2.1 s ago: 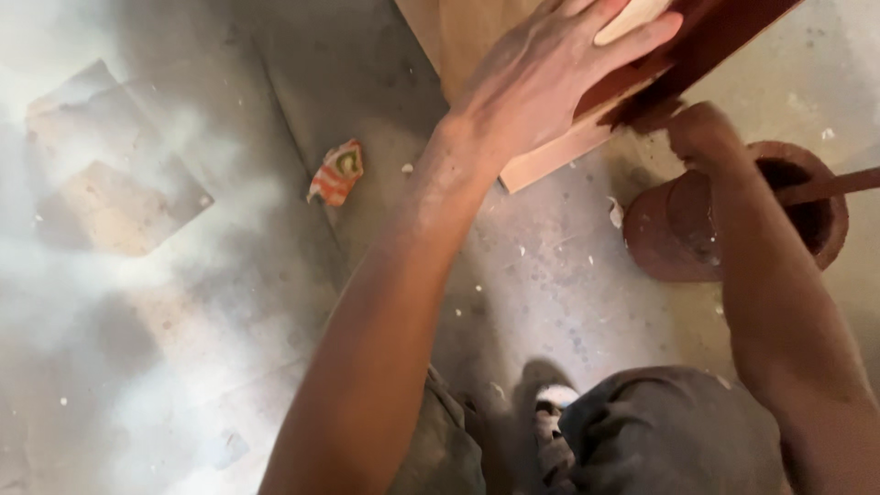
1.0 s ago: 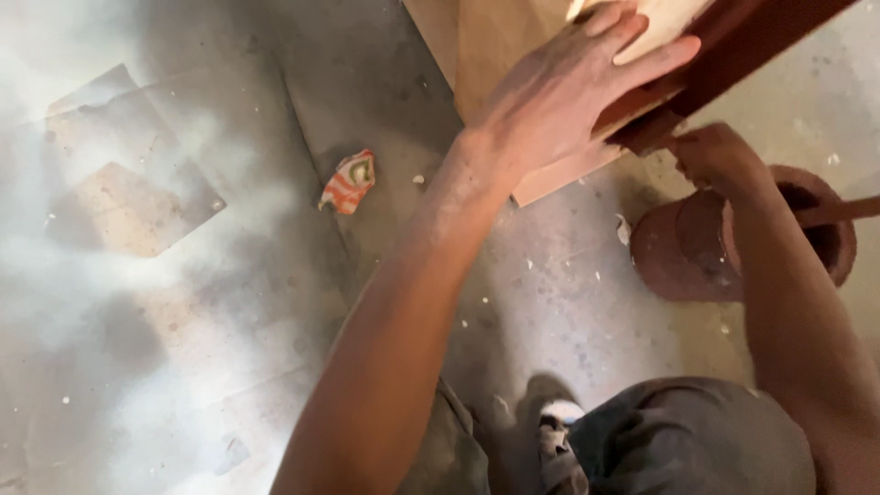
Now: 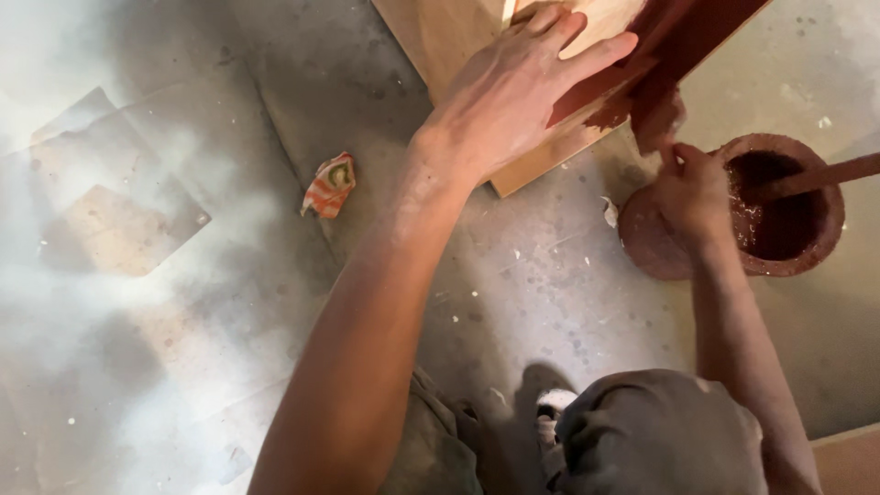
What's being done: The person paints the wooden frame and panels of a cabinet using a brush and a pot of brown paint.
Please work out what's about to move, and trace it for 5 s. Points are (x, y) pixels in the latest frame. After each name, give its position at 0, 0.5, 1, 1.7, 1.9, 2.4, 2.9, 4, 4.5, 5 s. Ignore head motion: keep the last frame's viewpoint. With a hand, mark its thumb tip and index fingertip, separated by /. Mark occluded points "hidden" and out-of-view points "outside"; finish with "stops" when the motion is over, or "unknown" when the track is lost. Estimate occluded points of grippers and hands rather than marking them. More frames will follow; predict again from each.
paintbrush coated in brown paint: (663, 138) (577, 183) (705, 205) outside outside (837, 227) outside (560, 183) (587, 150) (627, 134)
brown paint pot: (736, 209) (736, 209) (736, 209) (772, 215) (763, 214) (744, 213) (756, 196) stops
left hand: (550, 83)/(628, 28) (542, 90)/(629, 37) (560, 157)/(596, 121) (745, 288)/(684, 208) (746, 292)/(675, 226) (726, 277)/(667, 221) (646, 231)/(695, 191) (469, 174)/(522, 149) (470, 187)/(521, 158) (458, 202)/(503, 176)
right hand: (667, 152)/(659, 155) (597, 225)/(593, 204) (762, 297)/(716, 274) outside outside outside/(873, 218) outside (592, 221)/(575, 222) (576, 191)/(572, 180) (632, 182)/(622, 182)

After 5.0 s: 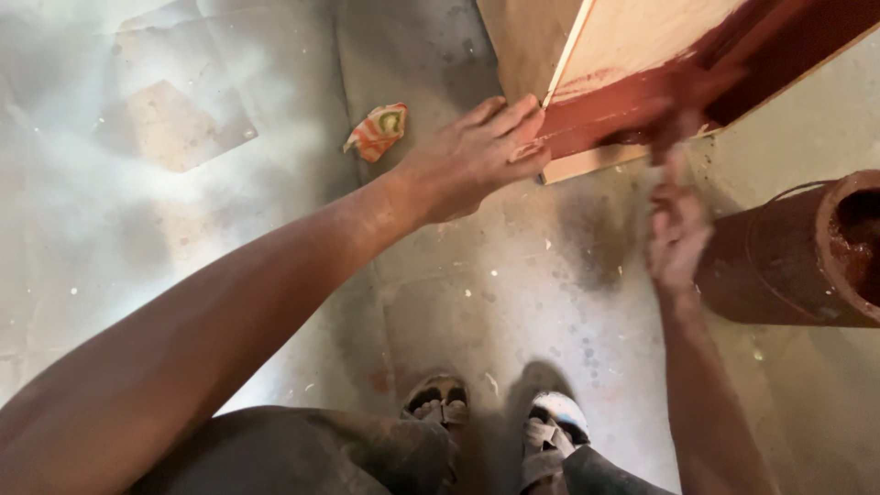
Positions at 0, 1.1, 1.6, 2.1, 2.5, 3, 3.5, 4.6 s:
paintbrush coated in brown paint: (672, 154) (536, 182) (577, 200) (503, 223) (567, 185) (503, 233) (601, 162) outside
left hand: (488, 166)/(538, 149) (456, 253)/(461, 246) (452, 268)/(456, 263) (458, 269)/(461, 262) (456, 272)/(465, 265) (459, 289)/(466, 282) (466, 293)/(474, 288) (502, 252)/(507, 247)
right hand: (666, 203)/(657, 201) (547, 234)/(541, 233) (573, 252)/(567, 244) (507, 281)/(500, 267) (594, 257)/(588, 245) (543, 258)/(535, 247) (639, 217)/(615, 195) outside

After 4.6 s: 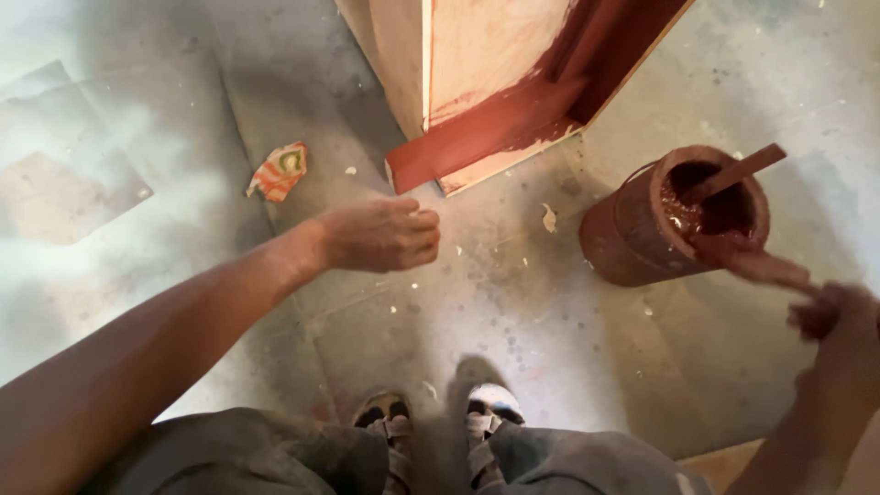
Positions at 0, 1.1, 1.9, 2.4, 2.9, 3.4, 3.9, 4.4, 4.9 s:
paintbrush coated in brown paint: (770, 271) (608, 89) outside outside hidden hidden hidden hidden hidden
left hand: (413, 249)/(416, 244) outside outside outside outside outside outside outside outside
right hand: (832, 299)/(818, 299) (662, 67)/(629, 71) outside unknown

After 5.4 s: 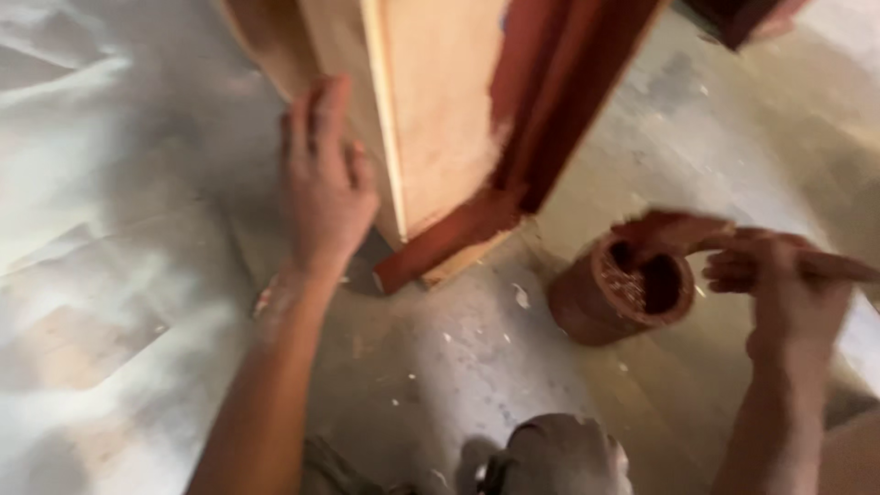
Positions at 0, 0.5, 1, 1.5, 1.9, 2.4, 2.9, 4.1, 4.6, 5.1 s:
paintbrush coated in brown paint: (729, 238) (682, 314) (597, 287) (528, 220) (465, 159) (484, 12) (487, 38) (456, 255) (454, 242) (472, 260)
left hand: (353, 147)/(342, 80) (352, 138)/(347, 78) (318, 141)/(284, 62) (294, 144)/(251, 69) (273, 134)/(231, 65) (268, 134)/(235, 69) (291, 147)/(268, 83) (336, 133)/(313, 81) (348, 127)/(338, 109) (365, 131)/(355, 116)
right hand: (757, 235)/(734, 235) (719, 315)/(704, 321) (636, 293)/(622, 284) outside (507, 159)/(489, 168) (539, 87)/(543, 63) (541, 116)/(516, 106) (479, 248)/(464, 250) (490, 243)/(473, 245) (505, 254)/(489, 255)

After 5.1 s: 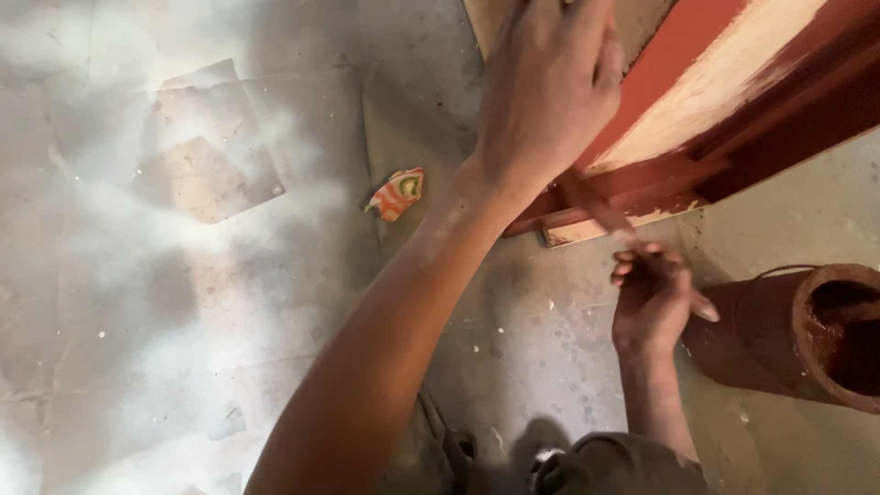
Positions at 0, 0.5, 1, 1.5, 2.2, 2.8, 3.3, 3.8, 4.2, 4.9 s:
paintbrush coated in brown paint: (619, 227) (617, 206) (697, 188) (628, 195) outside (778, 132) (684, 166) (667, 210) outside outside
left hand: (600, 23)/outside (595, 18)/(584, 27) (591, 21)/(579, 24) (584, 16)/(571, 14) (588, 8)/outside (592, 1)/outside (606, 5)/outside (609, 24)/outside (585, 26)/outside (569, 12)/outside
right hand: (665, 234)/(643, 227) (632, 250)/(623, 239) (686, 217)/(689, 204) (632, 236)/(629, 223) outside outside/(874, 105) (727, 158)/(692, 165) (701, 226)/(678, 213) outside outside

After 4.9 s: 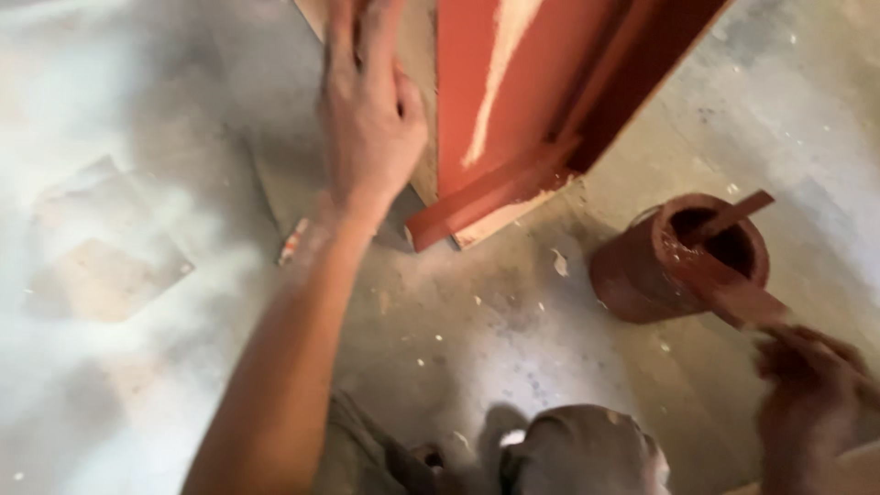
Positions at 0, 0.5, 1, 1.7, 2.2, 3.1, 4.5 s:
paintbrush coated in brown paint: (756, 309) (706, 3) (528, 128) (529, 61) (542, 177) (588, 82) (500, 221)
left hand: (389, 69)/outside (383, 65)/outside (391, 65)/outside (382, 72)/outside (391, 89)/outside (397, 98)/(394, 10) (376, 93)/(370, 24)
right hand: (805, 334)/(780, 330) (701, 85)/(660, 97) (576, 135)/(559, 137) (611, 85)/(574, 88) (576, 150)/(552, 152) (646, 72)/(608, 74) (546, 241)/(521, 224)

